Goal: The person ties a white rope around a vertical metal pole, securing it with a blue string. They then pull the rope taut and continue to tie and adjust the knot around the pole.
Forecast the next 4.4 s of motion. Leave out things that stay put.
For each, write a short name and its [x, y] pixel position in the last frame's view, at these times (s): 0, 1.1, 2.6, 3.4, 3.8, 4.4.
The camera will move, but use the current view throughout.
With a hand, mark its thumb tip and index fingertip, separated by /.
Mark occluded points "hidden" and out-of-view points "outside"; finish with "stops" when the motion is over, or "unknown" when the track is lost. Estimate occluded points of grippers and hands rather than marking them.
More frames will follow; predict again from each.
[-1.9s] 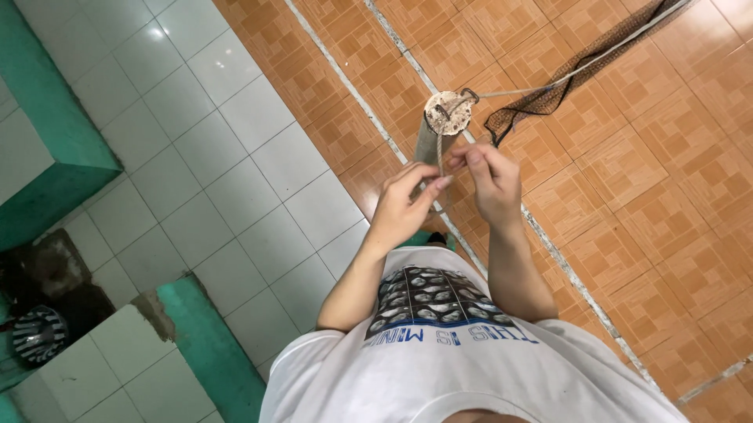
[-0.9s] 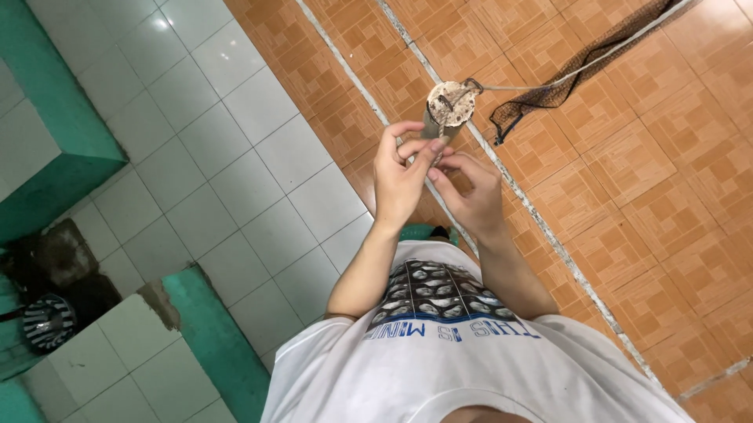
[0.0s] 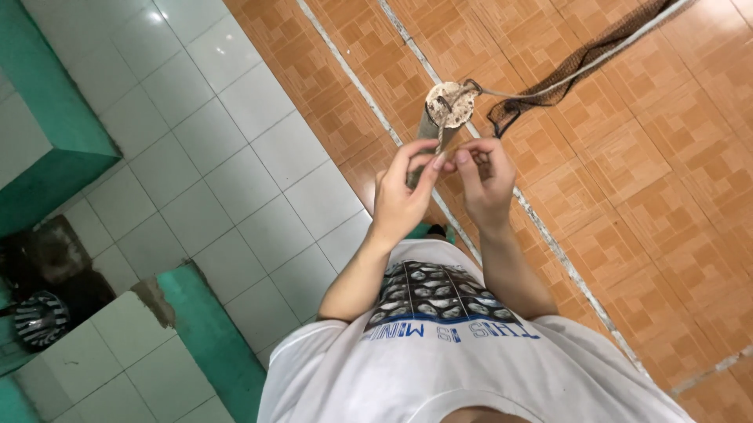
black mesh net with white top band and rope: [573, 71] [596, 78] [605, 72] [583, 64] [604, 73] [589, 78]
left hand: [437, 162]/[440, 136] [445, 189]/[442, 154] [429, 150]/[434, 134] [454, 146]/[451, 121] [443, 136]/[448, 125] [442, 178]/[447, 147]
right hand: [461, 149]/[457, 148] [451, 152]/[448, 143] [443, 161]/[447, 152] [452, 169]/[456, 161] [451, 163]/[458, 151] [457, 144]/[456, 142]

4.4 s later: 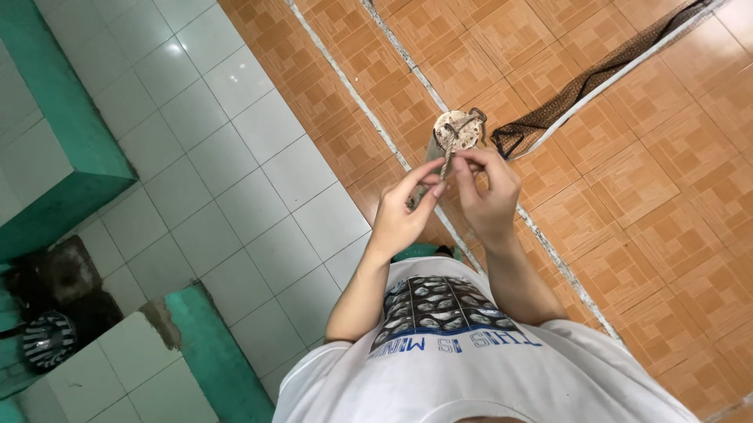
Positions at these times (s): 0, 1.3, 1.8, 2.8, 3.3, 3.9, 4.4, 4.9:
black mesh net with white top band and rope: [579, 92] [582, 87] [592, 87] [588, 74] [588, 80] [604, 109] [624, 127] [621, 137]
left hand: [442, 190]/[446, 160] [442, 169]/[446, 139] [454, 194]/[441, 154] [432, 145]/[441, 127] [492, 176]/[516, 163] [532, 199]/[547, 190] [576, 235]/[591, 223] [580, 252]/[587, 244]
right hand: [455, 157]/[454, 155] [455, 152]/[460, 145] [450, 153]/[454, 149] [484, 127]/[478, 112] [492, 152]/[485, 150] [539, 198]/[550, 183] [577, 230]/[552, 230] [594, 231]/[574, 230]

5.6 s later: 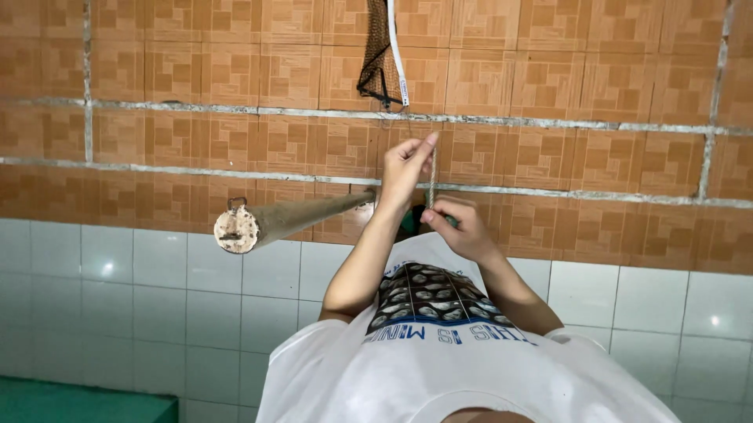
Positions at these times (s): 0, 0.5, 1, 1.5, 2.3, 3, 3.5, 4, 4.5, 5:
black mesh net with white top band and rope: [384, 53] [393, 40] [400, 14] [393, 15] [399, 13] [395, 2] outside outside outside outside
left hand: [432, 137]/[436, 151] [451, 155]/[449, 156] [433, 117]/[445, 136] [440, 88]/[443, 115] [466, 157]/[464, 163] [439, 90]/[448, 110] [463, 118]/[470, 135] [420, 110]/[432, 123] [435, 93]/[439, 103] [456, 127]/[459, 138]
right hand: [418, 208]/[431, 227] [457, 131]/[443, 157] [448, 110]/[443, 116] [437, 156]/[433, 155] [448, 102]/[438, 113] [441, 155]/[438, 169] [451, 84]/[438, 101] [428, 98]/[426, 110] [435, 134]/[428, 157] [437, 74]/[428, 91]

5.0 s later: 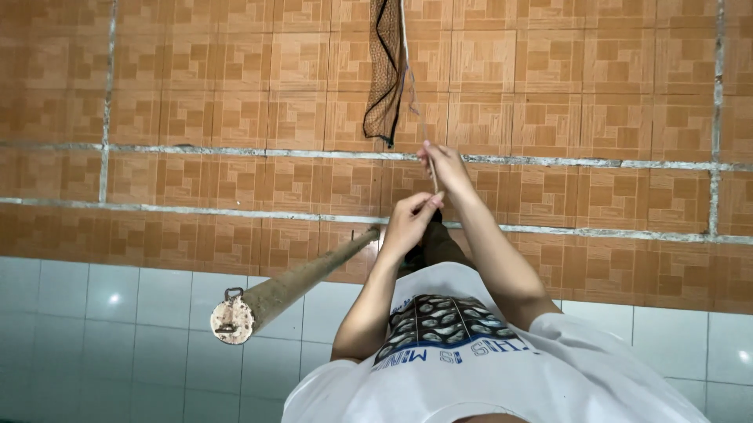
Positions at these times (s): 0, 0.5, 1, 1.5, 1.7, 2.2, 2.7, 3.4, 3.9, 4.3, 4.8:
black mesh net with white top band and rope: [389, 71] [395, 68] [403, 124] [378, 166] [368, 170] [378, 169] [375, 162] [391, 155] [392, 164] [383, 148] [400, 158]
left hand: [441, 196]/[445, 204] [427, 161]/[438, 182] [455, 283]/[452, 288] [414, 249]/[435, 257] [407, 241]/[416, 248] [418, 295]/[423, 306] [391, 250]/[413, 269] [413, 252]/[423, 258] [402, 265]/[404, 270] [409, 233]/[398, 236] [405, 273]/[405, 264]
right hand: [425, 143]/[418, 157] [426, 181]/[421, 190] [443, 209]/[420, 232] [406, 312]/[414, 329] [407, 321]/[413, 339] [416, 229]/[404, 242] [401, 246]/[401, 260] [425, 243]/[414, 255] [409, 244]/[403, 254] [395, 279]/[396, 289] [405, 198]/[411, 189]

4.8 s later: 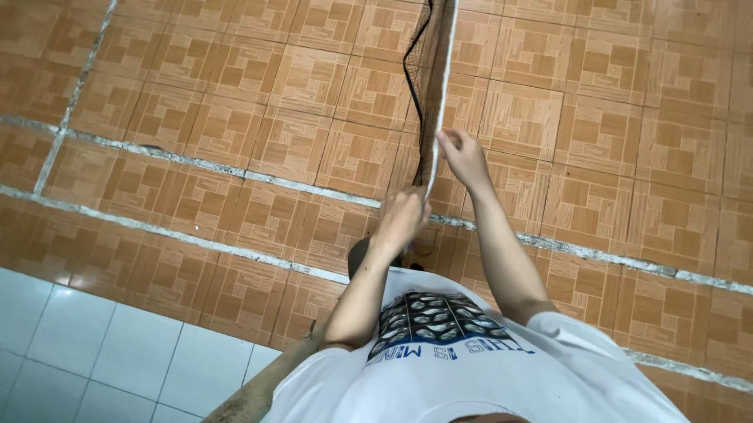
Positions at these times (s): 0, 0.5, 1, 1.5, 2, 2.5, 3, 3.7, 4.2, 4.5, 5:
black mesh net with white top band and rope: [433, 100] [433, 115] [422, 147] [423, 126] [421, 138] [433, 143] [436, 128] [436, 107] [446, 108] [445, 111] [453, 106]
left hand: [427, 205]/[426, 203] [383, 196]/[388, 192] [397, 156]/[396, 144] [432, 159]/[428, 143] [412, 192]/[414, 144] [416, 217]/[424, 189] [389, 174]/[391, 160] [426, 125]/[427, 113] [462, 155]/[453, 127] [449, 162]/[448, 139] [437, 179]/[447, 142]
right hand: [433, 135]/[438, 136] [439, 144]/[438, 135] [426, 178]/[428, 163] [420, 193]/[419, 181] [442, 200]/[435, 189] [430, 121]/[439, 115] [452, 112]/[453, 100] [438, 176]/[440, 156] [440, 187]/[443, 167] [440, 199]/[436, 187] [457, 54]/[468, 49]

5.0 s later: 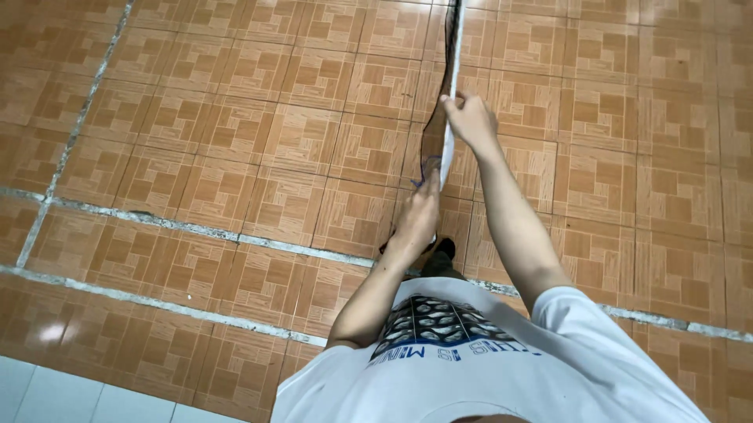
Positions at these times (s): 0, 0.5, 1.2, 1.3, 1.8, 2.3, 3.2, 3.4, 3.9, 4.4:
black mesh net with white top band and rope: [440, 141] [448, 139] [433, 139] [432, 138] [433, 115] [432, 124] [440, 134] [434, 135] [432, 130] [440, 117]
left hand: [424, 205]/[433, 171] [417, 196]/[418, 158] [409, 125]/[407, 103] [415, 122]/[412, 99] [448, 128]/[437, 116] [436, 158]/[436, 129] [419, 179]/[422, 154] [405, 157]/[407, 133] [404, 118]/[403, 93] [447, 104]/[428, 63]
right hand: [444, 97]/[454, 95] [478, 108]/[475, 101] [451, 143]/[452, 132] [449, 145]/[448, 132] [431, 159]/[431, 142] [464, 126]/[456, 127] [462, 81]/[465, 69] [464, 94]/[467, 81] [456, 121]/[459, 112] [448, 134]/[450, 123]

